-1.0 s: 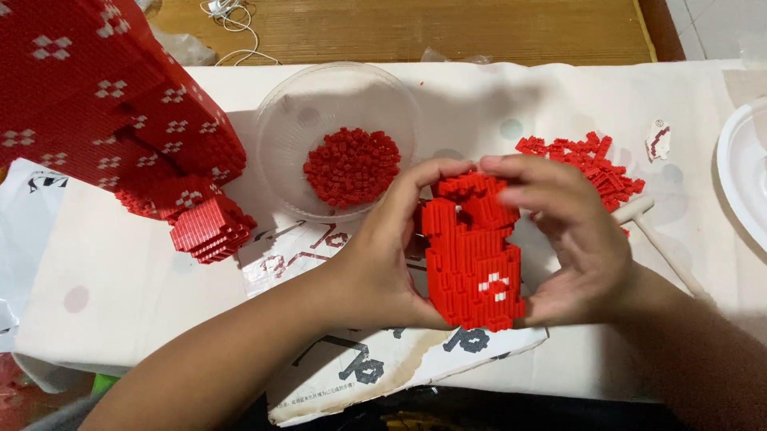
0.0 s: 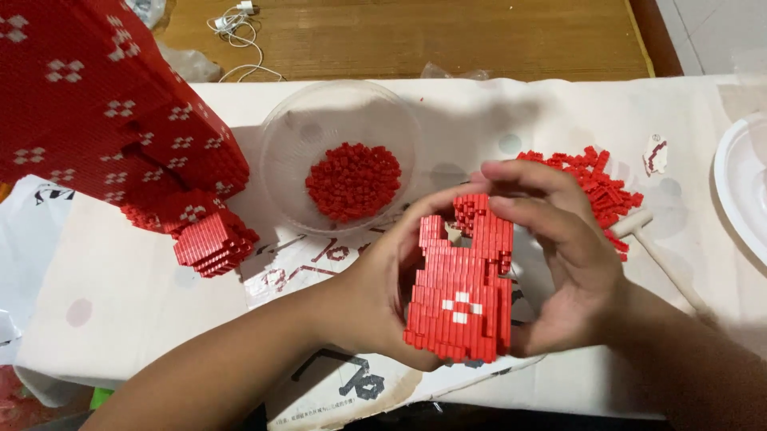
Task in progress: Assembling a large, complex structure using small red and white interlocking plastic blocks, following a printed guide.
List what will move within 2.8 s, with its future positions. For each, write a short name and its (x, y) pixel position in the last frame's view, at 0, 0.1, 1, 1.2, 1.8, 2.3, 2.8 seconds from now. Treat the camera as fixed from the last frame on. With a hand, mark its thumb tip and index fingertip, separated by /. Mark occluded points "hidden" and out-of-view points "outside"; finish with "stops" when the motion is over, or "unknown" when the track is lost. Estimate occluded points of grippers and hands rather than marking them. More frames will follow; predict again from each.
small red and white block assembly: (461, 281) (467, 280) (482, 247) (485, 255) (444, 268) (447, 277) (450, 286)
left hand: (454, 356)/(472, 192) (457, 354)/(470, 190) (471, 318)/(478, 189) (472, 308)/(478, 193) (439, 213)/(469, 211) (439, 217)/(476, 212) (439, 217)/(480, 219)
right hand: (474, 335)/(499, 204) (471, 324)/(502, 202) (470, 316)/(499, 159) (464, 320)/(488, 191) (452, 298)/(469, 212) (441, 306)/(482, 230) (437, 323)/(482, 236)

